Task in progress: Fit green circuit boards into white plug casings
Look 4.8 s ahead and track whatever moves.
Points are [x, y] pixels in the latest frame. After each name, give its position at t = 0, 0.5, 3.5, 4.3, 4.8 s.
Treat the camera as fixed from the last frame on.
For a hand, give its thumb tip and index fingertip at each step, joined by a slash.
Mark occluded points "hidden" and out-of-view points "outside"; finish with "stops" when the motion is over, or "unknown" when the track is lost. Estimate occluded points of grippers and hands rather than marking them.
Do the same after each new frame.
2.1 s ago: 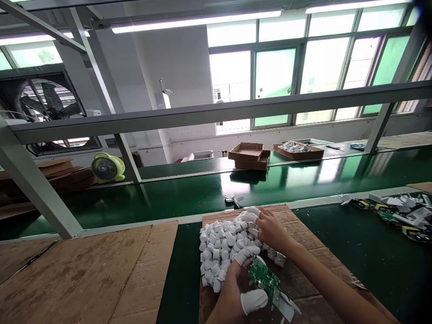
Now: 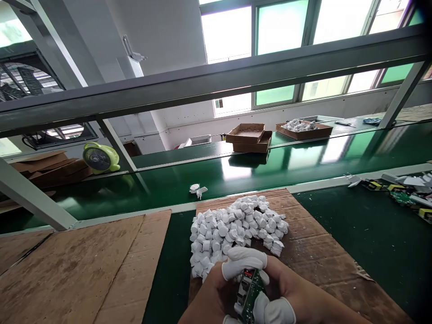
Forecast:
green circuit board with white plug: [248, 293] [246, 289] hidden hidden [228, 259]
small white pad: [261, 308] [257, 295] hidden hidden [228, 247]
right hand: outside/[232, 262] [264, 315]/[233, 255] outside [311, 220]/[297, 231] [247, 281]/[235, 250]

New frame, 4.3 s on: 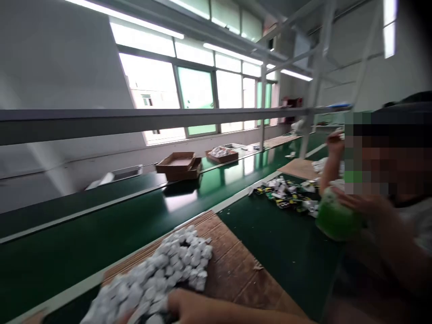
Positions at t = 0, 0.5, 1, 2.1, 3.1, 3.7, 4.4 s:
green circuit board with white plug: hidden outside [166, 320] outside outside outside outside
right hand: [212, 248]/[207, 262] outside [158, 313]/[157, 323] [178, 263]/[175, 264] outside/[173, 320] outside outside

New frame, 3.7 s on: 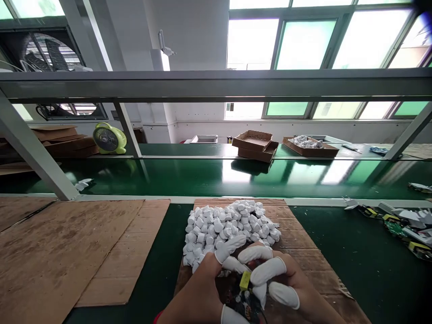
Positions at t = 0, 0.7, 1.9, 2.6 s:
green circuit board with white plug: [246, 295] [248, 300] [253, 309] [247, 289]
small white pad: [260, 293] [261, 297] [266, 303] hidden
left hand: outside/[240, 242] outside/[240, 240] outside/[247, 254] [252, 306]/[252, 268]
right hand: [272, 295]/[257, 285] [275, 299]/[252, 283] [269, 269]/[242, 273] [261, 252]/[243, 258]

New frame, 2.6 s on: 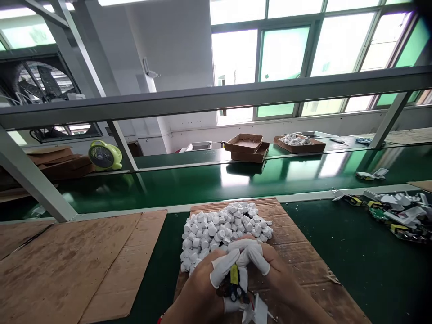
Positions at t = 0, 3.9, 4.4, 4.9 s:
green circuit board with white plug: [238, 286] hidden hidden [100, 203]
green circuit board with white plug: hidden hidden [213, 223] [196, 227]

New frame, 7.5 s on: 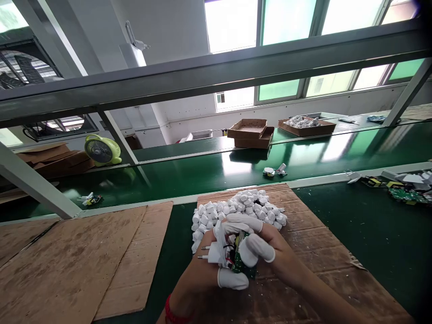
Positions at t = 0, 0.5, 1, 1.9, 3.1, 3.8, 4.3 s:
green circuit board with white plug: [235, 255] [235, 255] [230, 248] [205, 215] [242, 247] [248, 273] [250, 286]
small white pad: [248, 253] [248, 253] [242, 242] hidden hidden hidden hidden
small white pad: hidden hidden hidden hidden [260, 231] [256, 259] [261, 273]
left hand: [247, 296]/[241, 227] [246, 292]/[236, 227] [245, 265]/[240, 216] [222, 224]/[208, 199] [249, 270]/[226, 202] outside/[235, 207] outside/[238, 212]
right hand: [247, 238]/[226, 224] [248, 237]/[224, 221] [245, 245]/[229, 210] [263, 209]/[260, 211] [268, 243]/[257, 217] [268, 271]/[248, 241] [274, 285]/[252, 276]

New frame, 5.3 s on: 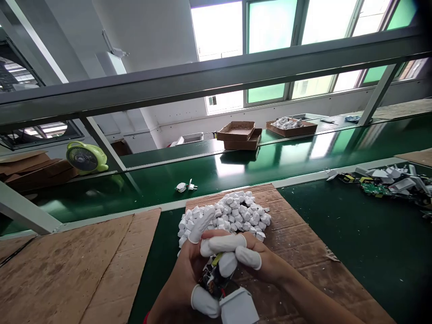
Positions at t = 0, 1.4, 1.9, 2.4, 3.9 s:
green circuit board with white plug: [219, 281] [190, 186] stops
left hand: [213, 319]/[213, 213] [159, 214]/[161, 210] [164, 216]/[165, 214] [230, 219]/[225, 209] [258, 244]/[254, 256]
right hand: [240, 260]/[209, 250] [255, 191]/[248, 187] unknown

